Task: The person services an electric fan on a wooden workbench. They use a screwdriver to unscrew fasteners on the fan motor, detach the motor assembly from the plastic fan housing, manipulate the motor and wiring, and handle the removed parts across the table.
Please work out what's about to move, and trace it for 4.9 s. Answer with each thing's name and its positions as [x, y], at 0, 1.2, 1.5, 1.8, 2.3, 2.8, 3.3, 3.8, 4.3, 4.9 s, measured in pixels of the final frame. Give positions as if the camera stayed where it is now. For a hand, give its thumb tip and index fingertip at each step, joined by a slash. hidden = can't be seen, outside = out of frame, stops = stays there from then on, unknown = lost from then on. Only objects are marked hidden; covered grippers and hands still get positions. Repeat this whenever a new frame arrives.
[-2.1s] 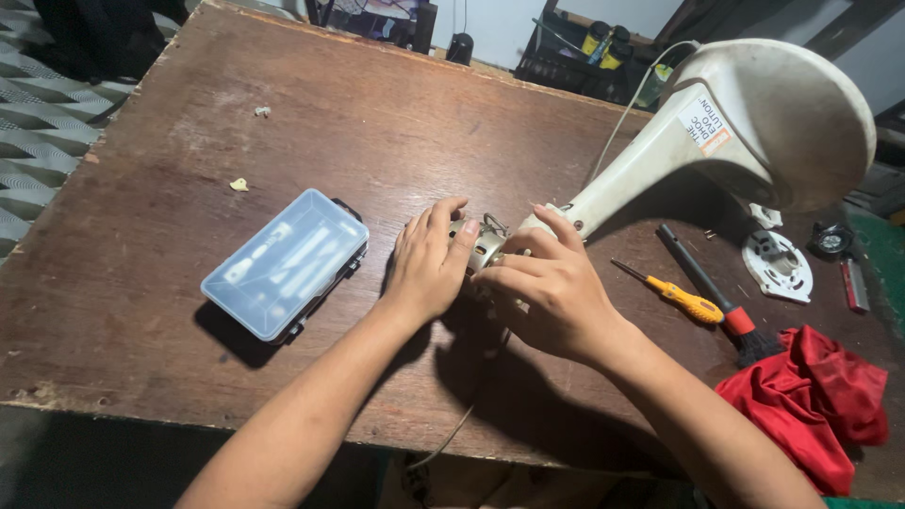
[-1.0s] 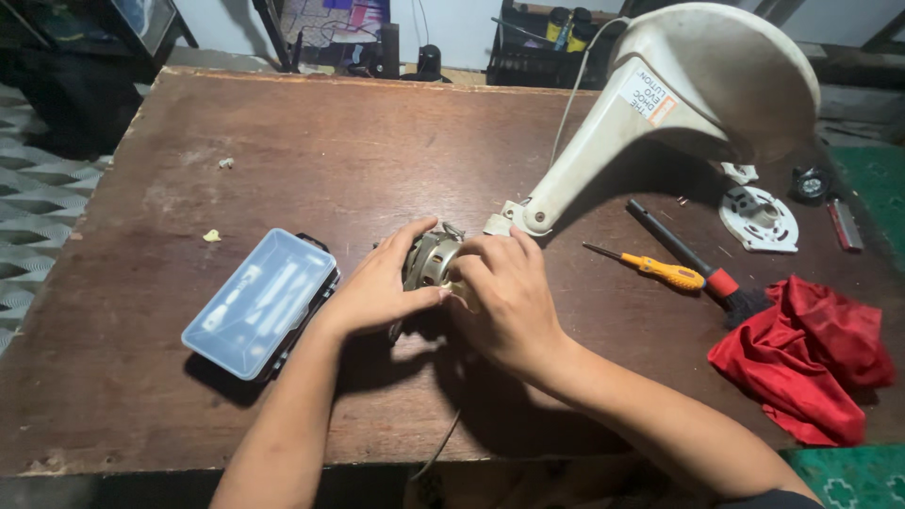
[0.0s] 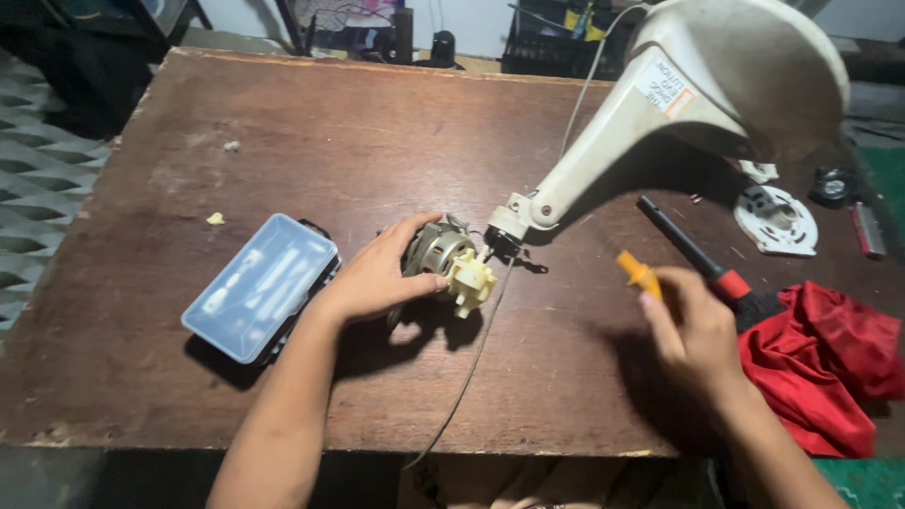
yellow-handled screwdriver: [639, 274] [518, 332] [523, 320] [522, 320] [527, 320] [526, 317] [527, 318] [525, 317] [530, 310] [533, 313]
right hand: [642, 295]/[650, 269] [546, 355]/[517, 324] [558, 354]/[530, 319] [551, 346]/[528, 316] [541, 348]/[539, 308] [525, 335]/[544, 315] [530, 335]/[557, 322] [529, 339]/[556, 324] [534, 327]/[560, 321] [531, 330]/[559, 317]

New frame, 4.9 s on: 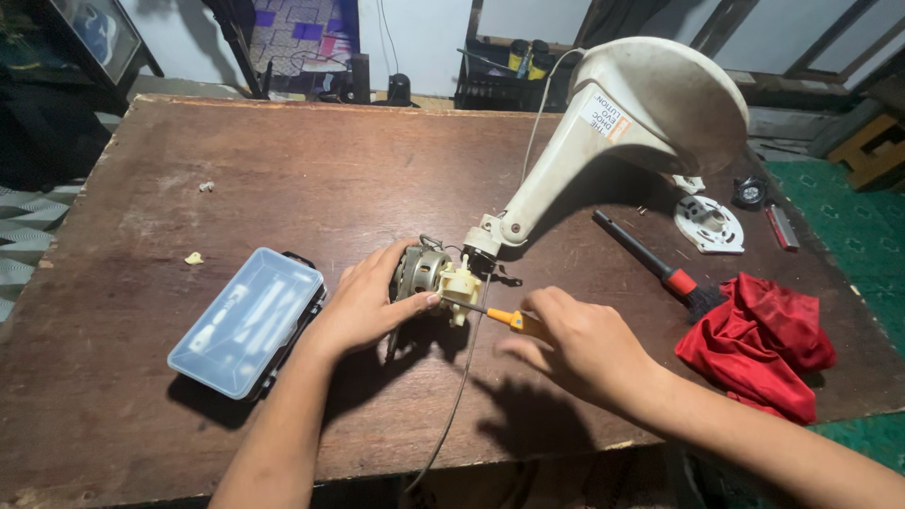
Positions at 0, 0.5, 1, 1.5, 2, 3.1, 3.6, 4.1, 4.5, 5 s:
left hand: [434, 299]/[415, 240] [435, 300]/[411, 241] [434, 304]/[408, 247] [437, 305]/[407, 245] [438, 302]/[404, 244] [442, 318]/[406, 239] [444, 318]/[406, 242] stops
right hand: [514, 339]/[537, 323] [518, 338]/[536, 311] [527, 331]/[537, 316] [524, 329]/[536, 303] [519, 328]/[531, 302] [541, 322]/[535, 299] [530, 311]/[534, 288] [529, 313]/[547, 303] [524, 310]/[545, 297] [524, 323]/[546, 292]

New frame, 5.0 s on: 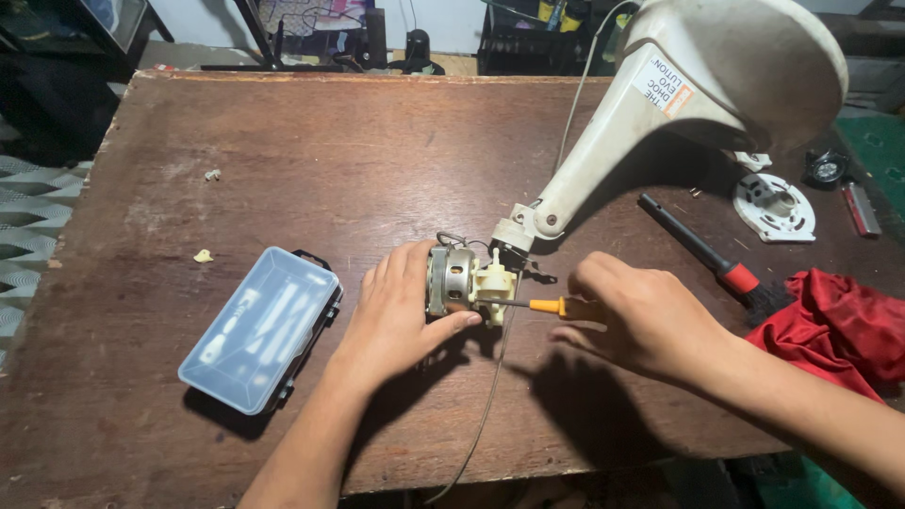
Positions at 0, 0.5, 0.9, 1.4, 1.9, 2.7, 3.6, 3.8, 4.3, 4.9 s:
yellow-handled screwdriver: [556, 305] [551, 303] [553, 308] [553, 305] [543, 315] [580, 265] [603, 287] [639, 304] stops
left hand: [477, 320]/[429, 237] [476, 320]/[429, 237] [478, 324]/[434, 238] [478, 322]/[434, 237] [479, 327]/[435, 241] [472, 341]/[441, 224] [467, 304]/[437, 245] [473, 299]/[446, 240] [412, 320]/[391, 246] [385, 307]/[379, 300]
right hand: [561, 330]/[586, 295] [572, 318]/[579, 299] [552, 315]/[552, 305] [577, 321]/[552, 290] [543, 318]/[548, 318] [573, 275]/[580, 269] [539, 310]/[549, 270] [520, 331]/[528, 275] [512, 339]/[508, 281] [525, 348]/[517, 290]

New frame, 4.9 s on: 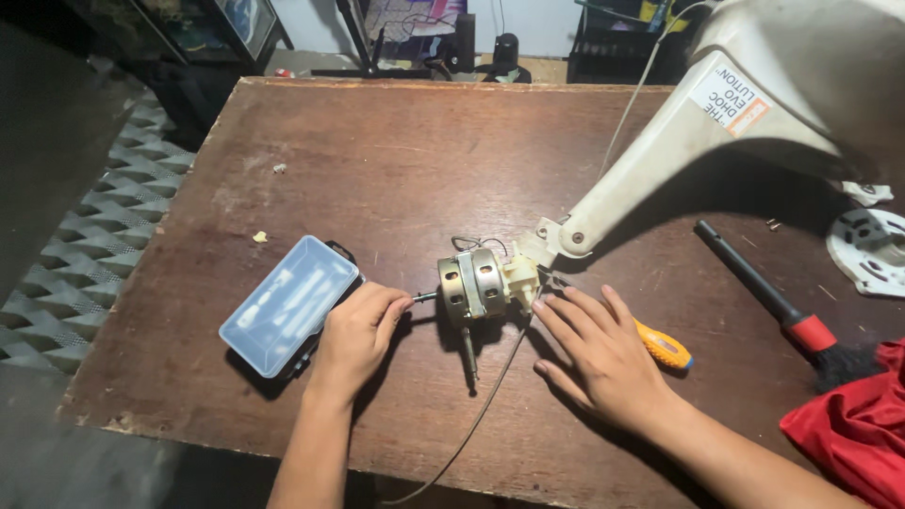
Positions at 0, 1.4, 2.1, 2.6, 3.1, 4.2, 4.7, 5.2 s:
metal fan motor with cream gearbox: [479, 283] [460, 277] [473, 302] [478, 317] [469, 314] [503, 331] [516, 307] [512, 302]
white plastic fan stand: [745, 110] [745, 110] [758, 97] [791, 79] [744, 87] [800, 107] [822, 100] [831, 97]
left hand: [408, 302]/[403, 295] [484, 282]/[466, 236] [463, 354]/[469, 256] [490, 355]/[475, 310] [473, 353]/[487, 374] [519, 369]/[540, 400] [489, 321]/[515, 303] [473, 336]/[465, 248]
right hand: [540, 364]/[539, 304] [585, 310]/[585, 263] [607, 217]/[578, 174] [609, 173]/[617, 147] [572, 215]/[564, 180] [573, 180]/[589, 158] [593, 160]/[606, 143] [586, 153]/[608, 136]

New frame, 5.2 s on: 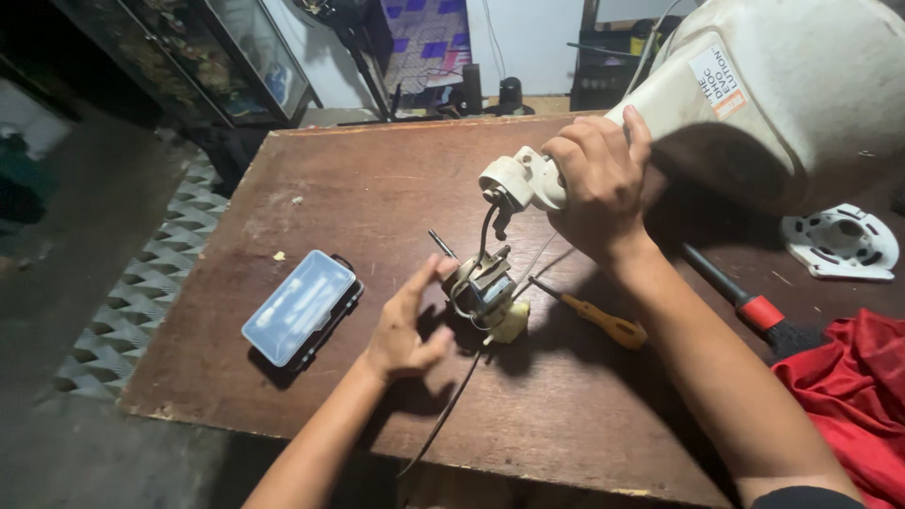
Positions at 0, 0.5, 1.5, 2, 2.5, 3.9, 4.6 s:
metal fan motor with cream gearbox: [485, 296] [485, 293] [374, 265] [408, 305] [402, 308] [441, 291] [452, 294]
white plastic fan stand: [725, 100] [726, 105] [658, 122] [679, 120] [677, 121] [613, 113] [628, 116]
left hand: [454, 328]/[438, 248] [485, 249]/[471, 254] [319, 252]/[379, 209] [360, 287]/[418, 247] [365, 304]/[407, 257] [412, 255]/[425, 249] [424, 256]/[443, 255]
right hand: [538, 165]/[551, 149] [533, 168]/[544, 152] [522, 213]/[518, 207] [517, 210]/[517, 194] [517, 208]/[510, 195] [453, 266]/[456, 268] [472, 271]/[473, 287]

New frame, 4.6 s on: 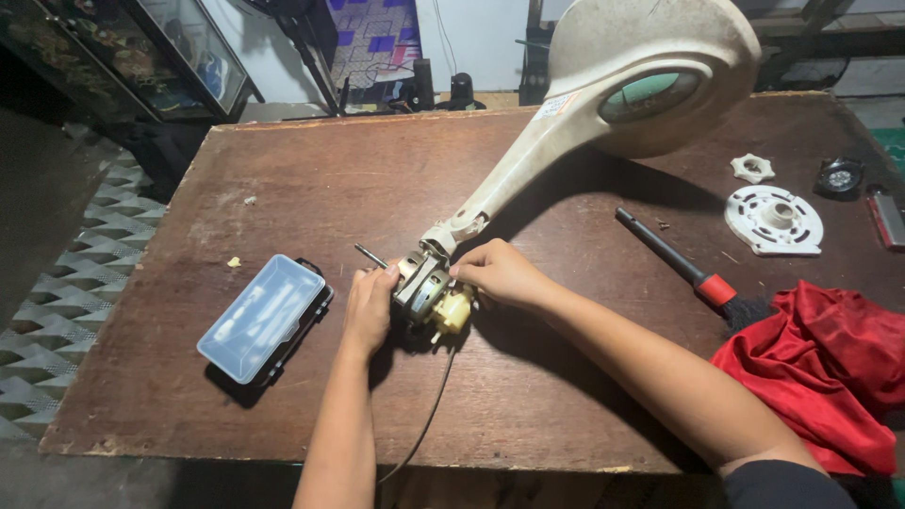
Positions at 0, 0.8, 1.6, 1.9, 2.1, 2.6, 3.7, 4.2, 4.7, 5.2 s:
metal fan motor with cream gearbox: [426, 291] [446, 300] [446, 307] [447, 310] [448, 309] [454, 312] [455, 309] [436, 310] stops
white plastic fan stand: [594, 107] [590, 103] [603, 114] [602, 115] [594, 113] [588, 110] [593, 113] [593, 113] [606, 119] [633, 136]
left hand: [396, 254]/[414, 252] [470, 288]/[466, 271] [460, 290]/[462, 283] [459, 290]/[461, 287] [461, 288]/[462, 286] [464, 286]/[464, 279] [459, 299]/[463, 287] [418, 252]/[425, 231] [428, 245]/[432, 244] [450, 253]/[438, 250]
right hand: [445, 266]/[446, 283] [478, 286]/[474, 293] [478, 310]/[479, 301] [478, 311]/[483, 292] [479, 310]/[485, 292] [478, 310]/[483, 291] [480, 308]/[474, 292] [478, 297]/[470, 300] [475, 296]/[479, 293] [488, 308]/[488, 306]

